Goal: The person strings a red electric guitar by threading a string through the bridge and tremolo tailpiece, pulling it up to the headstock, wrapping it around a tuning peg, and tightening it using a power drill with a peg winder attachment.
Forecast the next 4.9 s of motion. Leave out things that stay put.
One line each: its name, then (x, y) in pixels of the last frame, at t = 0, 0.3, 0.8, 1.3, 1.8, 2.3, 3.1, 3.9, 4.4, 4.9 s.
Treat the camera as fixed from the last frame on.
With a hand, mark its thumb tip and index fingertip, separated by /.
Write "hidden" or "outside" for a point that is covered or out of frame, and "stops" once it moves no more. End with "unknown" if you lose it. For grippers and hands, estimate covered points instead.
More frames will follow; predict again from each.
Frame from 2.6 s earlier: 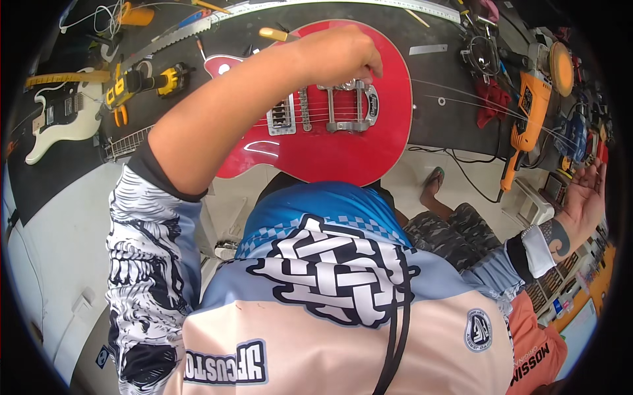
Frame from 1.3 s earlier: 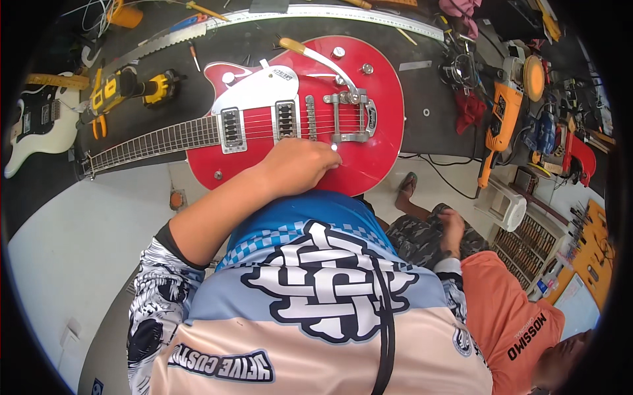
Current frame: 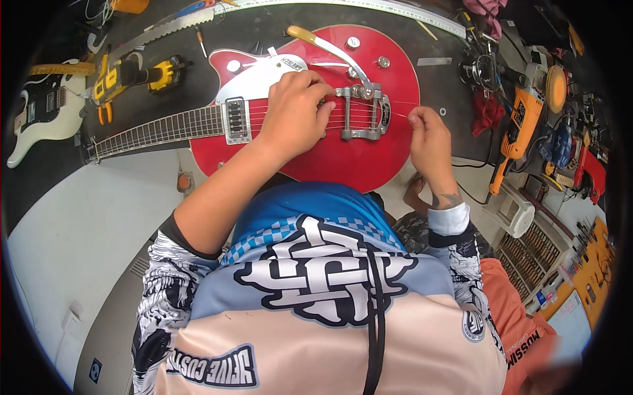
thin metal guitar string: (400, 115) (401, 115) (392, 112) (398, 121) (389, 140) (381, 129) (389, 113) (389, 105) (363, 106) (356, 104)
left hand: (328, 104)/(330, 92) (327, 103)/(328, 93) (332, 105)/(329, 90) (352, 119)/(353, 95) (370, 123)/(367, 117) (364, 127)/(365, 119) (319, 99)/(319, 87) (329, 102)/(326, 86) (330, 102)/(327, 87) (328, 92)/(327, 82)
right hand: (413, 114)/(412, 113) (417, 117)/(416, 116) (400, 112)/(399, 111) (410, 129)/(404, 134) (403, 143)/(403, 143) (392, 134)/(393, 133) (401, 119)/(403, 117) (402, 108)/(403, 104) (384, 112)/(384, 109) (377, 110)/(377, 106)

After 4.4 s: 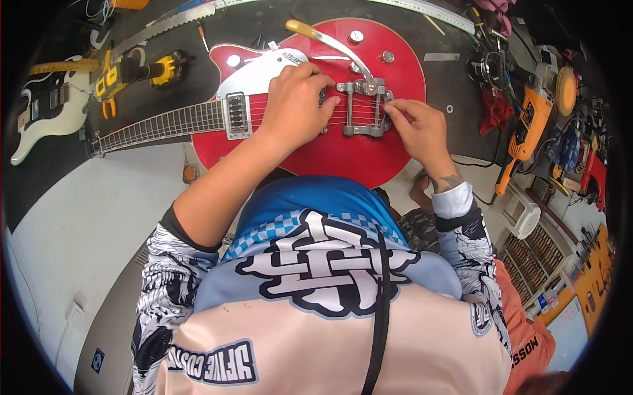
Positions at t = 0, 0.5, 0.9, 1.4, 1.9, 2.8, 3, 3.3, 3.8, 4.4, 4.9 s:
thin metal guitar string: (366, 101) (359, 99) (358, 99) (360, 98) (350, 94) (358, 94) stops
left hand: (332, 97)/(329, 82) (330, 86)/(328, 76) (325, 86)/(323, 85) (330, 80)/(329, 80) (314, 78)/(324, 71) (327, 91)/(326, 86) stops
right hand: (388, 107)/(388, 104) (381, 105)/(381, 102) (374, 108)/(375, 104) (373, 109)/(374, 104) (375, 107)/(376, 102) (389, 101)/(387, 94) (390, 100)/(387, 94) (391, 100)/(390, 94) (391, 102)/(390, 98) (385, 99)/(385, 94) (383, 98)/(382, 95)

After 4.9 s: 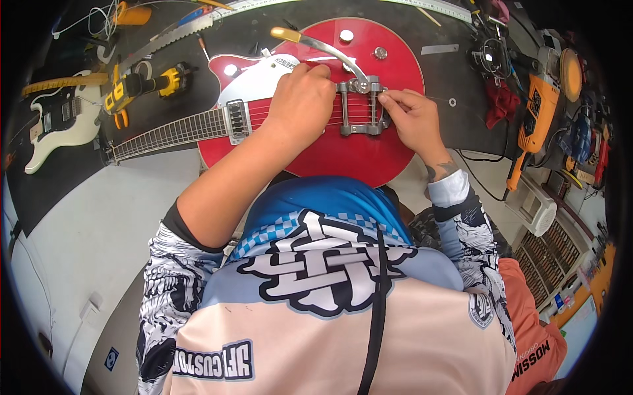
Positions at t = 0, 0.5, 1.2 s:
thin metal guitar string: (356, 94) (357, 93) (331, 94)
left hand: (323, 94)/(320, 94) (323, 91)/(321, 93) (281, 94)/(278, 91)

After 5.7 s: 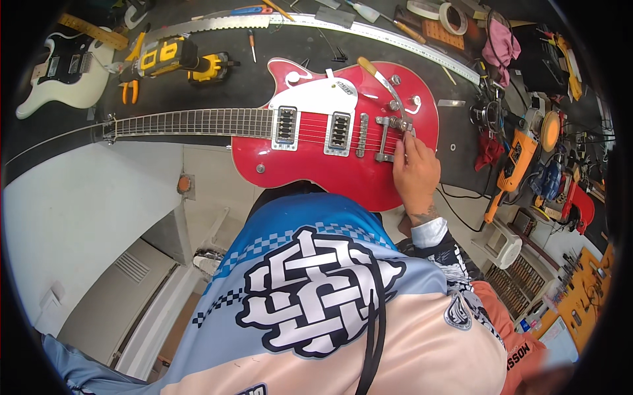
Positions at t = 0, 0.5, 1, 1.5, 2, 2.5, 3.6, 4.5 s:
thin metal guitar string: (148, 115) (167, 97) (109, 119) (120, 124) (97, 131) (110, 122) (123, 117) (130, 119)
orange-handled wire cutters: (129, 90) (129, 90) (129, 90) (129, 90) (129, 90) (129, 90) (129, 90) (156, 73)
right hand: (399, 144)/(406, 132) (402, 144)/(413, 133) (375, 138)/(386, 122) (156, 131)/(139, 115) (105, 131)/(105, 126) (112, 125)/(113, 122) (116, 115)/(115, 109) (141, 76)/(167, 59)

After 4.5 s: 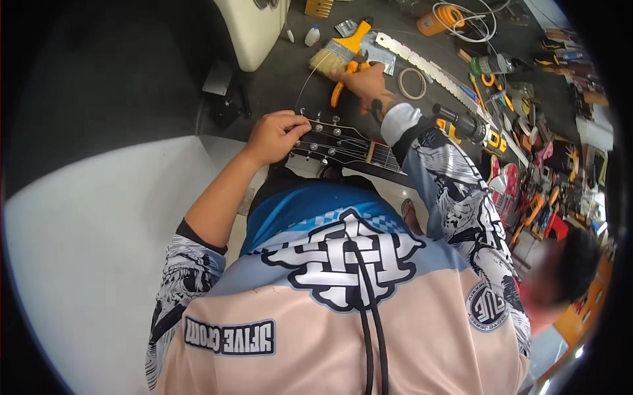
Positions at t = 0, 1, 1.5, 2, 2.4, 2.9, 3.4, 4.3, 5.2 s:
orange-handled wire cutters: (348, 79) (327, 174) (320, 165) (321, 164) (320, 163) (320, 162) (311, 158) (296, 151) (284, 164)
right hand: (329, 72)/(364, 70) (315, 192)/(327, 173) (310, 186)/(306, 174) (310, 183)/(306, 172) (309, 181)/(305, 171) (306, 177)/(305, 174) (304, 175)/(304, 172) (302, 174)/(298, 163) (300, 190)/(293, 183)

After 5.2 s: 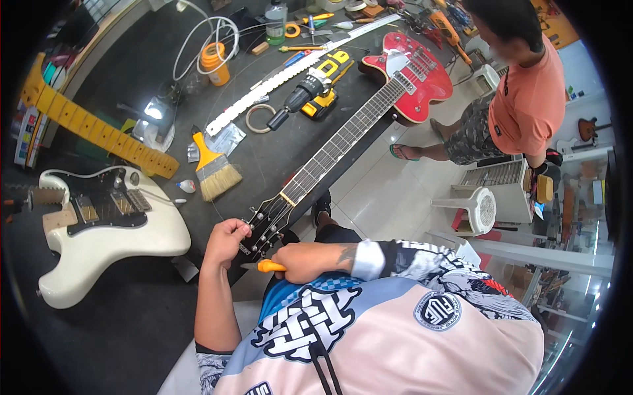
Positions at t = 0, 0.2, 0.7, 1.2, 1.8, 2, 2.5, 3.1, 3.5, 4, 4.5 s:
thin metal guitar string: (282, 193) (277, 196) (266, 206) (253, 221) (271, 212) stops
orange-handled wire cutters: (267, 266) (286, 214) (244, 175) (253, 180) stops
left hand: (248, 224)/(249, 229) (250, 223)/(251, 227) (253, 221)/(255, 226) (251, 223)/(253, 226) (244, 210)/(240, 201) (256, 224)/(251, 215) (262, 229)/(254, 223) (267, 229)/(255, 220) (269, 222)/(258, 221) (269, 220)/(262, 225) (268, 218)/(264, 224)
right hand: (289, 269)/(283, 270) (308, 221)/(293, 215) (252, 190)/(244, 181) (256, 220)/(253, 217) (278, 211)/(272, 206) (282, 214)/(272, 208) (282, 217)/(269, 210) (281, 219)/(272, 213) (278, 212)/(272, 210) (282, 211)/(267, 210) (284, 207)/(270, 209)

